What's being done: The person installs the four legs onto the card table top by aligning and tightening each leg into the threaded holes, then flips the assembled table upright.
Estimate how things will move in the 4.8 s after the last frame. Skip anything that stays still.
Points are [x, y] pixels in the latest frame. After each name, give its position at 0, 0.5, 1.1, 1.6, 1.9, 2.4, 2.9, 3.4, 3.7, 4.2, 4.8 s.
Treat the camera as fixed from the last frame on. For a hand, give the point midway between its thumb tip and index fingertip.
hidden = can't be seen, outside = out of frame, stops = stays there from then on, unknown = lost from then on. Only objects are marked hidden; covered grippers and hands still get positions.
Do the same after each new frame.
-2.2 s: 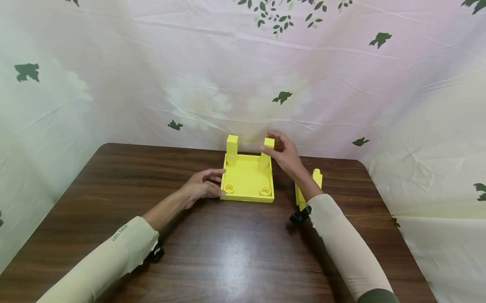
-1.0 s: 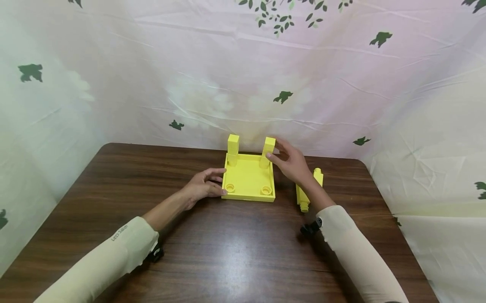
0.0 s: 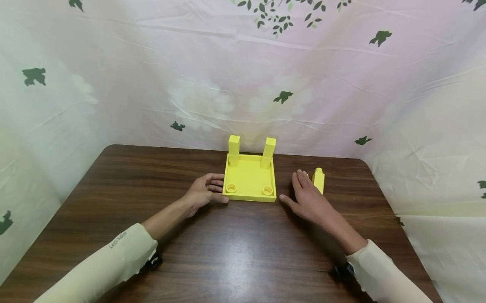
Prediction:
yellow table leg: [306, 175] [295, 174] [294, 189] [295, 185] [297, 187] [296, 186] [294, 184] [287, 179] [286, 171] [276, 165] [256, 171]
right hand: [292, 186] [288, 189] [289, 185] [296, 172] [294, 169] [291, 171] [287, 168] [286, 162] [287, 155] [279, 148] [257, 155]

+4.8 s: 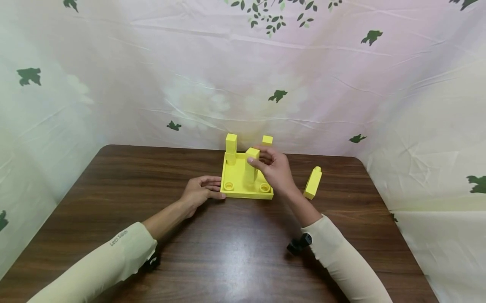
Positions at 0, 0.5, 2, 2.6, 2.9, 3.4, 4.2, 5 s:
yellow table leg: [251, 168] [237, 169] [228, 173] stops
right hand: [253, 154] [240, 155] [227, 162] stops

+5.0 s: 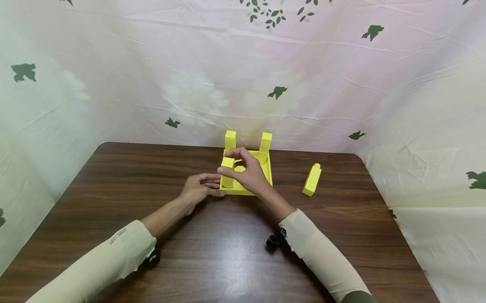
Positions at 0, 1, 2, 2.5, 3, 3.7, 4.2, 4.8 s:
right hand: [225, 163] [229, 167] [230, 167] [229, 161] [230, 166] [228, 168] [230, 169] [252, 170]

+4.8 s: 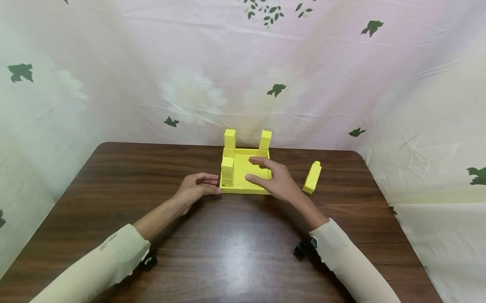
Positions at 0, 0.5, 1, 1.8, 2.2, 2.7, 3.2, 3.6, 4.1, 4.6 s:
yellow table leg: [312, 178] [312, 178] [312, 178] [312, 178] [310, 180] [309, 177] [305, 176] [305, 173] [300, 172] [298, 172]
left hand: [222, 185] [218, 186] [230, 197] [254, 199] [260, 197] stops
right hand: [251, 168] [276, 170] [297, 171] [315, 173] [318, 179] [316, 179] [312, 177] [308, 175] [294, 169] [292, 170]

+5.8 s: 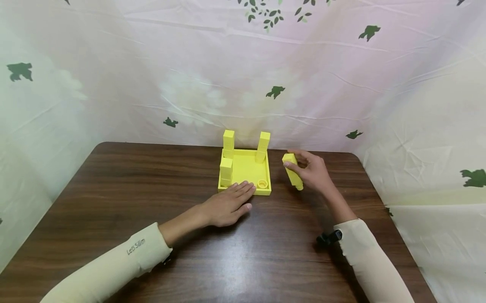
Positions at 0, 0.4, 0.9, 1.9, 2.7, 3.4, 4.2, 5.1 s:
yellow table leg: [293, 172] [288, 170] [278, 166] [266, 171] stops
right hand: [291, 157] [288, 156] [283, 154] [270, 162] stops

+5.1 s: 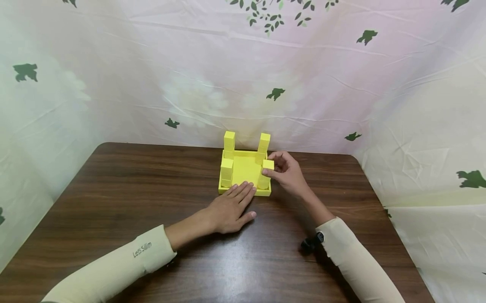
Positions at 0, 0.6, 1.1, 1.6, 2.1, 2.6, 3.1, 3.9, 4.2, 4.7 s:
right hand: [269, 165] [269, 169] [269, 163] [271, 166] [268, 165] [268, 168] [268, 168] [268, 168] [271, 166] [287, 170]

